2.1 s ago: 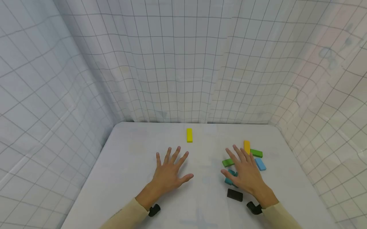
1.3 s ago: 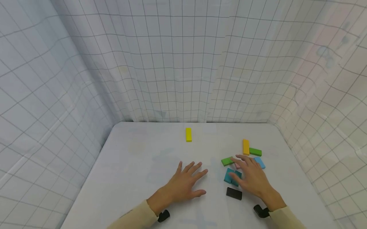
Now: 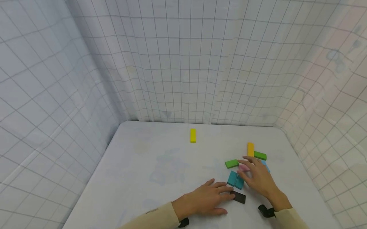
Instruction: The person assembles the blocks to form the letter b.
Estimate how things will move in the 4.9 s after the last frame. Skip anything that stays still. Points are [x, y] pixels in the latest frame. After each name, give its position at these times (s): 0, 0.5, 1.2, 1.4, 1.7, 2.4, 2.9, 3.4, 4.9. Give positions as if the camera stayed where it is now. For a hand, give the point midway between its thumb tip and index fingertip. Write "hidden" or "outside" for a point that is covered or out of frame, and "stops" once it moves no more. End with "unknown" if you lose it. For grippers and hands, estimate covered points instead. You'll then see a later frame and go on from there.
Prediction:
black block: [238, 197] [234, 196] [222, 192] [218, 190] [214, 187] [198, 178] [192, 176] [191, 179] [195, 182]
left hand: [225, 204] [222, 203] [211, 197] [208, 196] [204, 193] [188, 186] [182, 185] [183, 185] [188, 187]
right hand: [232, 166] [233, 168] [228, 176] stops

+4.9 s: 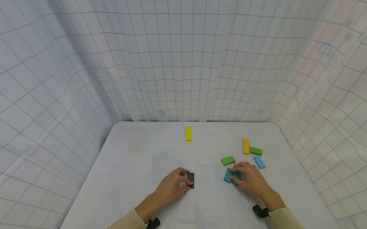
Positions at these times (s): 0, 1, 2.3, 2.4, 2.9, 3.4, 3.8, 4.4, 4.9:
teal block: [228, 176] [228, 175] [217, 169] [216, 169] [210, 166] [202, 163] [196, 163] [192, 164] [191, 164]
right hand: [224, 175] [223, 176] [211, 171] [210, 171] [204, 167] [196, 165] [190, 165] [187, 165] [186, 165]

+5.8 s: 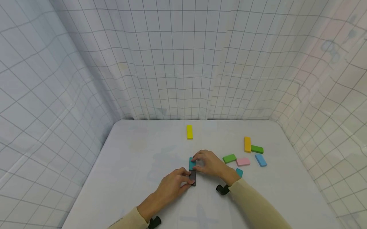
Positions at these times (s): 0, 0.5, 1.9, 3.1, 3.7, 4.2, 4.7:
right hand: [186, 165] [187, 166] [187, 164] [189, 152] [185, 142] [183, 141] [186, 140]

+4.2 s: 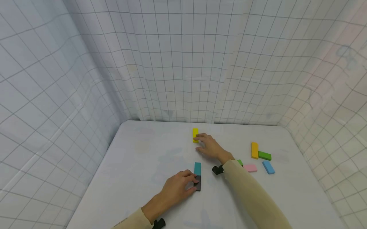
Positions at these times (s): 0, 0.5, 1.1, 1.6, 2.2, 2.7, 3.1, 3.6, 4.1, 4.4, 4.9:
yellow block: [196, 135] [196, 137] [197, 138] [198, 141] [199, 145] [200, 148] [200, 149] [200, 151] stops
right hand: [189, 144] [192, 142] [193, 144] [193, 148] [194, 151] [195, 154] [195, 156] [195, 157] [196, 154] stops

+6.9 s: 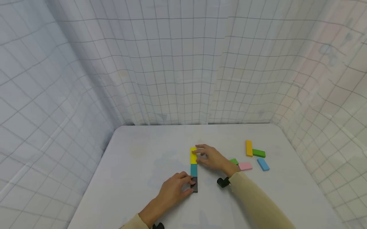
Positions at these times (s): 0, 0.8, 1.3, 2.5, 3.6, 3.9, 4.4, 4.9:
orange block: [249, 148] [249, 148] [249, 148] [249, 148] [249, 149] [248, 149] [245, 148] [240, 148]
right hand: [189, 156] [190, 156] [198, 154] [231, 148] [239, 150] [239, 150] [236, 149] [231, 148]

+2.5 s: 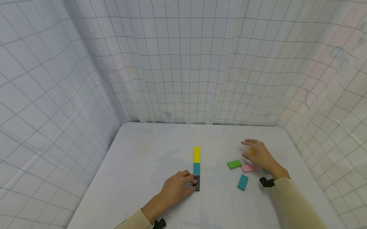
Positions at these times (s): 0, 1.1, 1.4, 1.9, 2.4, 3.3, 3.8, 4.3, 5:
orange block: [253, 151] [253, 151] [252, 150] [249, 150] [244, 149] [233, 146] [224, 145] [213, 143] [205, 141]
right hand: [235, 148] [243, 152] [243, 152] [240, 150] [235, 149] [224, 147] [215, 145] [205, 144] [196, 141]

